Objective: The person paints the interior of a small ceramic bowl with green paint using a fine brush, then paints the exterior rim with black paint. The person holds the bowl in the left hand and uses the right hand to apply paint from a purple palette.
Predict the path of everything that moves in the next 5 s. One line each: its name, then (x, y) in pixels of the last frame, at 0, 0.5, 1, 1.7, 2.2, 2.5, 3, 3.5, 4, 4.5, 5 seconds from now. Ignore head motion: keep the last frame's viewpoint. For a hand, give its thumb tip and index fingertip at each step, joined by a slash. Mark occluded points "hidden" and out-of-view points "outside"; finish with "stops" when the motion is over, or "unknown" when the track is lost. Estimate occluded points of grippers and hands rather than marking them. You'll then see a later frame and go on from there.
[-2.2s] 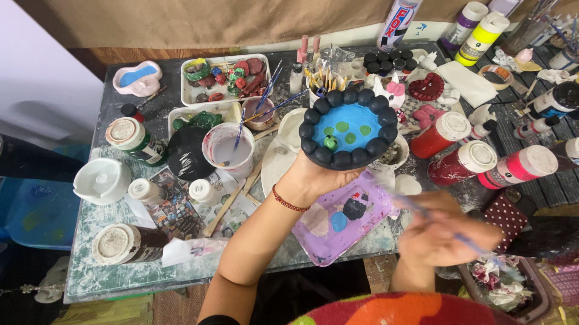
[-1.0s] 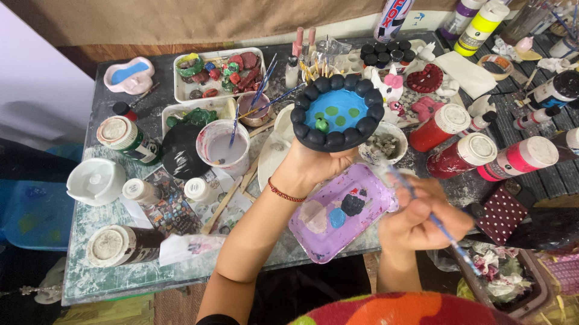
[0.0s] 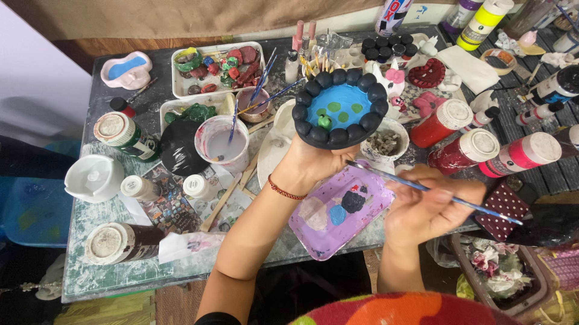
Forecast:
black-rimmed blue pond bowl: (340, 108) (344, 109) (346, 112) (344, 115) (347, 121) (348, 121) (345, 116) (342, 126) (349, 131) (354, 130) (360, 133)
fine blue paintbrush: (434, 192) (440, 192) (445, 196) (450, 207) (468, 229) (475, 235) (425, 228) (465, 203) (496, 200) (443, 166) (431, 165)
left hand: (336, 90)/(363, 84) (332, 97)/(362, 98) (338, 94)/(371, 91) (335, 93)/(361, 90) (341, 93)/(364, 92) (343, 93)/(365, 91) (341, 93)/(363, 90) (340, 98)/(359, 96) (347, 102)/(364, 99) (354, 106)/(371, 104) (355, 106)/(370, 104)
right hand: (444, 192)/(440, 183) (455, 185)/(448, 181) (448, 193)/(448, 185) (459, 207)/(456, 205) (479, 219)/(478, 215) (484, 229)/(482, 219) (444, 228)/(442, 222) (479, 198)/(468, 198) (495, 198)/(488, 184) (356, 179)/(419, 161) (360, 181)/(413, 174)

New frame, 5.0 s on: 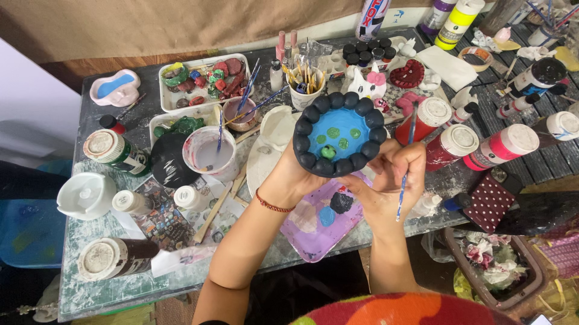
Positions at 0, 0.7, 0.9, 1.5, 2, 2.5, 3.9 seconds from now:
black-rimmed blue pond bowl: (339, 134) (359, 136) (361, 135) (363, 130) (330, 109) (341, 111) (341, 112)
fine blue paintbrush: (407, 161) (423, 163) (422, 178) (441, 181) (437, 216) (447, 214) (388, 211)
left hand: (333, 109)/(348, 105) (341, 123)/(345, 98) (342, 124)/(348, 97) (344, 136)/(340, 98) (307, 105)/(337, 97) (318, 108)/(342, 97) (344, 134)/(334, 122)
right hand: (341, 180)/(392, 170) (356, 174)/(405, 173) (354, 174)/(408, 174) (342, 167)/(406, 184) (428, 235)/(424, 211) (445, 210)/(446, 202) (370, 205)/(377, 203)

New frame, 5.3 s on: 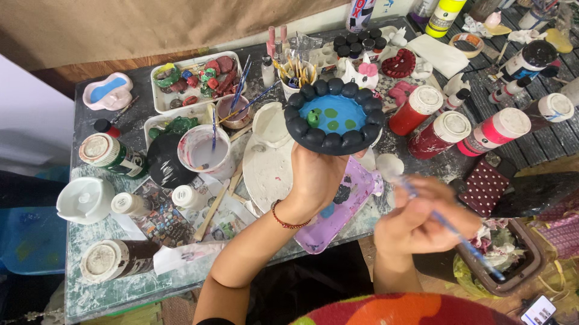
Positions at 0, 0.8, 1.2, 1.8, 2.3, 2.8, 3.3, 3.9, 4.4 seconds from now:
black-rimmed blue pond bowl: (334, 116) (325, 116) (326, 115) (322, 113) (321, 113) (326, 114) (324, 114) (323, 113) (312, 109)
fine blue paintbrush: (443, 221) (416, 220) (422, 226) (376, 227) (420, 233) (440, 224) (438, 209) (441, 230) (422, 209)
left hand: (318, 124)/(339, 113) (309, 130)/(317, 114) (309, 127)/(317, 112) (297, 127)/(308, 111) (301, 114)/(323, 97) (304, 111)/(332, 105) (301, 111)/(331, 103) (301, 112)/(328, 105) (295, 119)/(301, 103)
right hand: (426, 199)/(440, 198) (404, 205)/(419, 199) (410, 210)/(423, 203) (373, 222)/(392, 216) (405, 213)/(420, 213) (422, 201)/(437, 200) (428, 195)/(441, 195) (422, 207)/(434, 203) (409, 195)/(425, 189)

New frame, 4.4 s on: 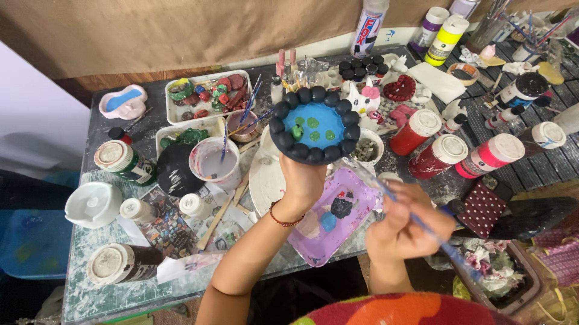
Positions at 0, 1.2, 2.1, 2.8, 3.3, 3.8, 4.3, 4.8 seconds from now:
black-rimmed blue pond bowl: (315, 125) (303, 125) (302, 125) (304, 118) (321, 123) (317, 118) (320, 121) (322, 123)
fine blue paintbrush: (416, 219) (387, 223) (400, 219) (420, 202) (441, 198) (425, 215) (423, 218) (417, 222)
left hand: (299, 134)/(304, 120) (305, 137)/(293, 126) (321, 134)/(301, 124) (286, 109)/(316, 108) (305, 108)/(339, 123) (303, 109)/(333, 128) (306, 110)/(337, 134) (308, 112)/(339, 136)
right hand: (404, 206)/(419, 201) (370, 212)/(371, 201) (376, 197)/(388, 194) (414, 193)/(414, 187) (429, 182)/(428, 178) (400, 192)/(409, 189) (403, 199)/(413, 196) (407, 210)/(419, 203)

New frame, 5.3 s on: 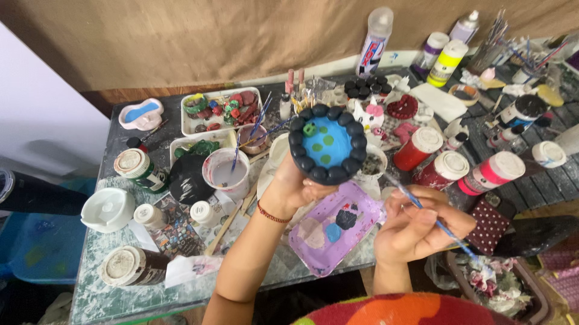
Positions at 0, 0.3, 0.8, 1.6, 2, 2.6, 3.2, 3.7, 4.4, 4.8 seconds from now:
black-rimmed blue pond bowl: (327, 144) (326, 142) (324, 141) (325, 133) (331, 144) (348, 156) (357, 151) (351, 157) (344, 154) (344, 161)
fine blue paintbrush: (432, 219) (427, 249) (417, 225) (400, 225) (386, 183) (400, 179) (406, 181) (403, 184) (401, 193) (402, 195)
left hand: (315, 128)/(344, 138) (313, 126)/(342, 148) (311, 122)/(343, 130) (318, 143)/(313, 121) (332, 151)/(311, 126) (340, 170)/(319, 151) (342, 161)/(321, 149) (350, 187)/(312, 150) (348, 184)/(308, 148) (341, 182)/(308, 162)
right hand: (426, 213)/(432, 207) (416, 226)/(421, 221) (405, 213)/(410, 211) (388, 206)/(390, 202) (348, 177)/(376, 186) (371, 186)/(392, 175) (381, 182)/(396, 172) (363, 192)/(394, 191) (354, 191)/(390, 199) (358, 192)/(390, 199)

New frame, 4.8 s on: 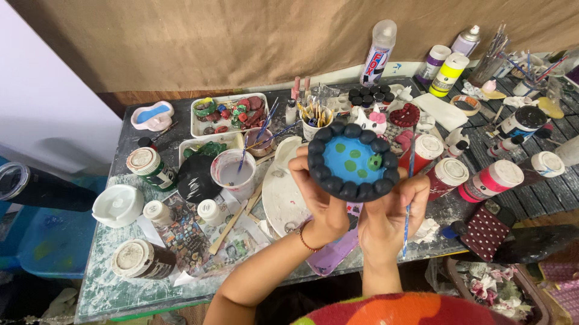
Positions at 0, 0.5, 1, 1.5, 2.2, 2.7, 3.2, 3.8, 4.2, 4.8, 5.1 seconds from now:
black-rimmed blue pond bowl: (353, 162) (346, 193) (340, 209) (336, 221) (334, 230) stops
fine blue paintbrush: (409, 196) (403, 208) (399, 225) (392, 231) stops
left hand: (350, 181)/(318, 162) (338, 215)/(295, 189) (330, 223)/(287, 194) (313, 229)/(309, 201) (309, 231)/(338, 223) (315, 232)/(339, 224) (312, 235)/(337, 224) (307, 233)/(326, 227) (309, 232)/(325, 227) (303, 235)/(328, 230) (302, 236)/(327, 229)
right hand: (366, 192)/(398, 199) (367, 224)/(399, 210) (360, 236)/(391, 221) (353, 246)/(384, 229) (352, 255)/(382, 232) stops

